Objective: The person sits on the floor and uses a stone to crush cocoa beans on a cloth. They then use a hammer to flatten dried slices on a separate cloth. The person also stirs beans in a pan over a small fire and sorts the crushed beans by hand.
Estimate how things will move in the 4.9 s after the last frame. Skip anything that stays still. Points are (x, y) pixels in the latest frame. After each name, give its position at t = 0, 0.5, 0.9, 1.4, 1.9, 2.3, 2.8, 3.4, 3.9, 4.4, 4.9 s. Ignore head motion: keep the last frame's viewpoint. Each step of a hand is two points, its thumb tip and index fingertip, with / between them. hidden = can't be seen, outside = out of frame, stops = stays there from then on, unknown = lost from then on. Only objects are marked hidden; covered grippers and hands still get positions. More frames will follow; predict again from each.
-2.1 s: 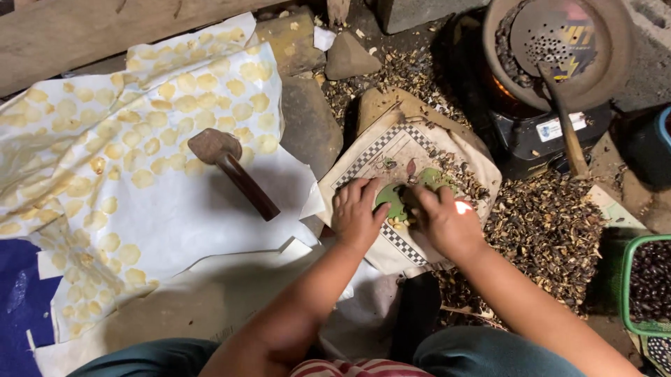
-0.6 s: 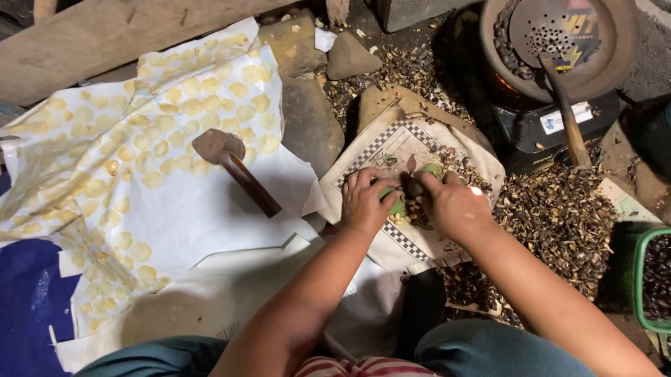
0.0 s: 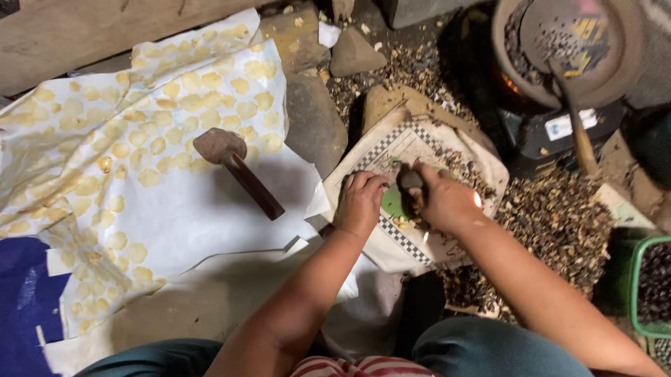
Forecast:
round grey stone: (411, 180) (391, 191) (400, 180) (390, 176) (436, 161) (443, 165) stops
left hand: (385, 188)/(386, 181) (373, 188)/(376, 180) (383, 195)/(380, 168) (382, 206)/(369, 175) (385, 207)/(377, 175) (382, 193)/(380, 187) (384, 201)/(385, 198) (394, 193)/(397, 189) (368, 202)/(367, 203) (400, 218)/(402, 214) (416, 218)/(417, 217)
right hand: (414, 195)/(417, 169) (398, 215)/(392, 181) (404, 200)/(403, 174) (394, 192)/(390, 165) (444, 194)/(434, 163) (484, 282)/(485, 276) (460, 285)/(466, 279) (419, 209)/(418, 207) (407, 199)/(407, 194) (451, 213)/(444, 208) (450, 210)/(452, 210)

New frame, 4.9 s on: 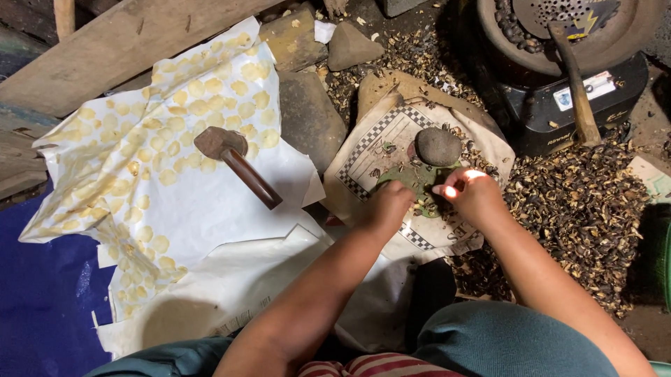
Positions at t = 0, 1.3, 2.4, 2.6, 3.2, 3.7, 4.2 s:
handful of pale shelled kernels: (421, 208) (421, 208) (434, 193) (410, 210) (409, 205) (404, 206) (403, 213)
left hand: (412, 203)/(413, 201) (377, 195)/(383, 203) (393, 210)/(394, 205) (387, 197)/(389, 198) (393, 181)/(406, 189) (384, 176)/(413, 190) (398, 176)/(416, 192)
right hand: (444, 193)/(447, 192) (425, 204)/(417, 201) (427, 198)/(419, 198) (405, 217)/(401, 211) (420, 215)/(400, 207) (425, 193)/(416, 186) (413, 212)/(414, 203)

